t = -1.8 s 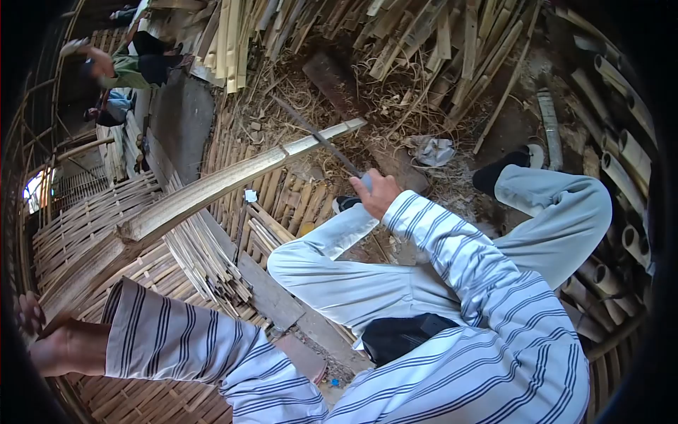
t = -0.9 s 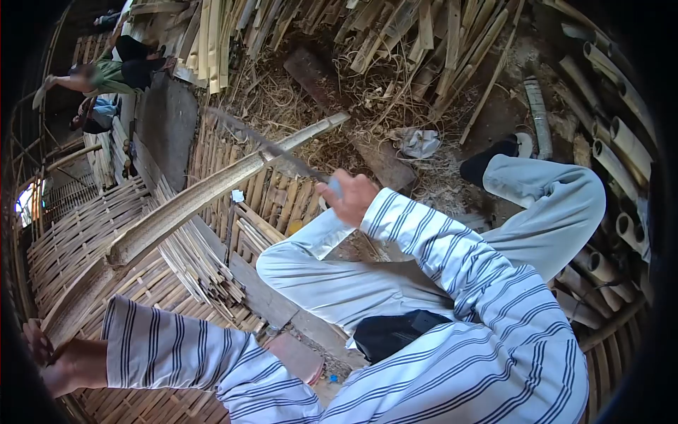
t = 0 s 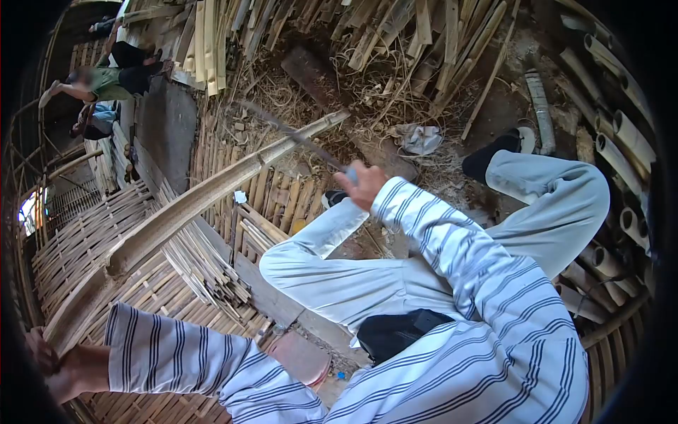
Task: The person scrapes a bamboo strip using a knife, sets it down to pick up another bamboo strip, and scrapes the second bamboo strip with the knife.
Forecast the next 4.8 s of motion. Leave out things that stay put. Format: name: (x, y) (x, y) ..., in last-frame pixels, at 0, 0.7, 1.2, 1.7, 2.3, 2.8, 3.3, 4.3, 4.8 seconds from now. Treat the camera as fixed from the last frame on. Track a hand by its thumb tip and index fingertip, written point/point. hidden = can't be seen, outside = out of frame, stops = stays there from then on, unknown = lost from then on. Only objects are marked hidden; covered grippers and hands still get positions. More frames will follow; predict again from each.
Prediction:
long split bamboo strip: (191, 204) (188, 206) (188, 205) (193, 199) (188, 205) (170, 208) (135, 266) (101, 282) (110, 296)
long knife with grey handle: (312, 147) (326, 147) (327, 145) (340, 144) (374, 151) (378, 152) (425, 160) (284, 184) (267, 221)
right hand: (343, 173)/(359, 175) (345, 173)/(361, 173) (347, 170)/(363, 170) (360, 164)/(374, 166) (377, 169)/(385, 168) (379, 165)/(396, 164) (411, 190)/(426, 170) (344, 240)/(356, 241) (305, 258)/(324, 254)

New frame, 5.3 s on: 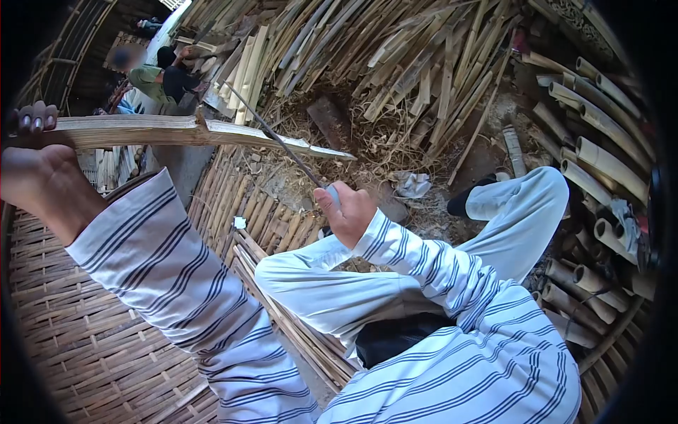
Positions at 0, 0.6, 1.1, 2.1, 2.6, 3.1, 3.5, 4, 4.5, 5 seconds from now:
long split bamboo strip: (203, 131) (211, 135) (211, 135) (213, 129) (218, 133) (219, 133) (224, 128) (222, 129) (218, 130) (223, 124)
long knife with grey handle: (295, 158) (317, 162) (317, 162) (322, 162) (326, 164) (327, 161) (284, 151) (263, 143) (309, 153) (353, 174)
right hand: (319, 192)/(333, 206) (332, 194)/(345, 203) (330, 194)/(339, 201) (338, 193)/(351, 206) (340, 198)/(351, 209) (341, 193)/(353, 200) (319, 190)/(334, 201) (302, 190)/(317, 192) (330, 183)/(343, 199) (364, 198)/(371, 213)

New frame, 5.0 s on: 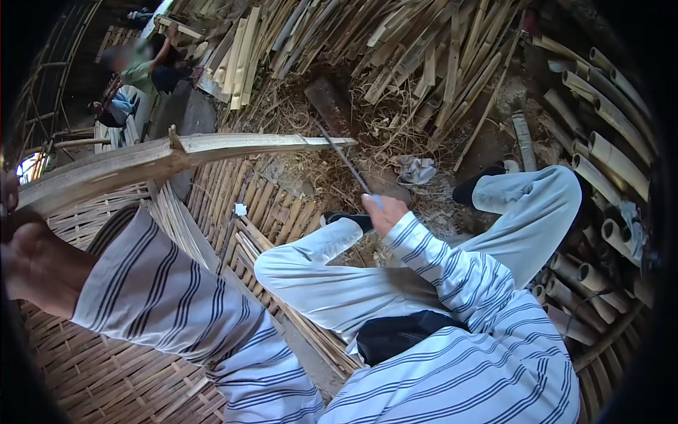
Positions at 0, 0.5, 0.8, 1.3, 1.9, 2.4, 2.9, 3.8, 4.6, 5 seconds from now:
long split bamboo strip: (189, 151) (184, 160) (177, 143) (149, 144) (91, 127) (101, 160) (203, 27) (288, 139) (390, 106) (436, 82)
long knife with grey handle: (352, 170) (377, 190) (355, 184) (395, 135) (514, 0) hidden (308, 17) (414, 67) (508, 76) (525, 86)
right hand: (364, 197)/(372, 210) (379, 199)/(388, 211) (363, 201)/(372, 212) (385, 183)/(399, 179) (427, 87)/(433, 90) unknown

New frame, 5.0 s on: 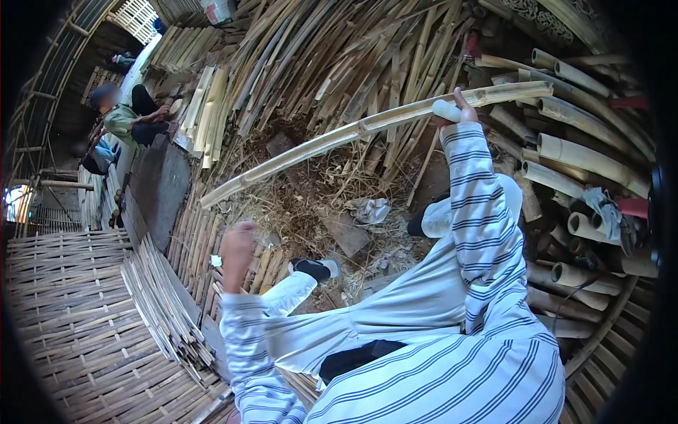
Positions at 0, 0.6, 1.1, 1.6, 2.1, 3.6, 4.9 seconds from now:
long split bamboo strip: (362, 127) (362, 121) (375, 129) (366, 133) (340, 151) (154, 203) (163, 170)
long knife with grey handle: (448, 110) (451, 116) (442, 121) (436, 122) (430, 123) (364, 160) (284, 186)
left hand: (247, 236)/(251, 228) (368, 129)/(375, 132) (356, 189)/(359, 188) (302, 195)/(314, 201) (209, 237)/(222, 198) (87, 200)/(101, 207) (92, 167)/(99, 178)
right hand: (459, 87)/(450, 94) (463, 94)/(456, 103) (452, 96)/(445, 102) (444, 98)/(438, 103) (437, 95)/(430, 102) (353, 173)/(360, 171) (297, 204)/(306, 212)

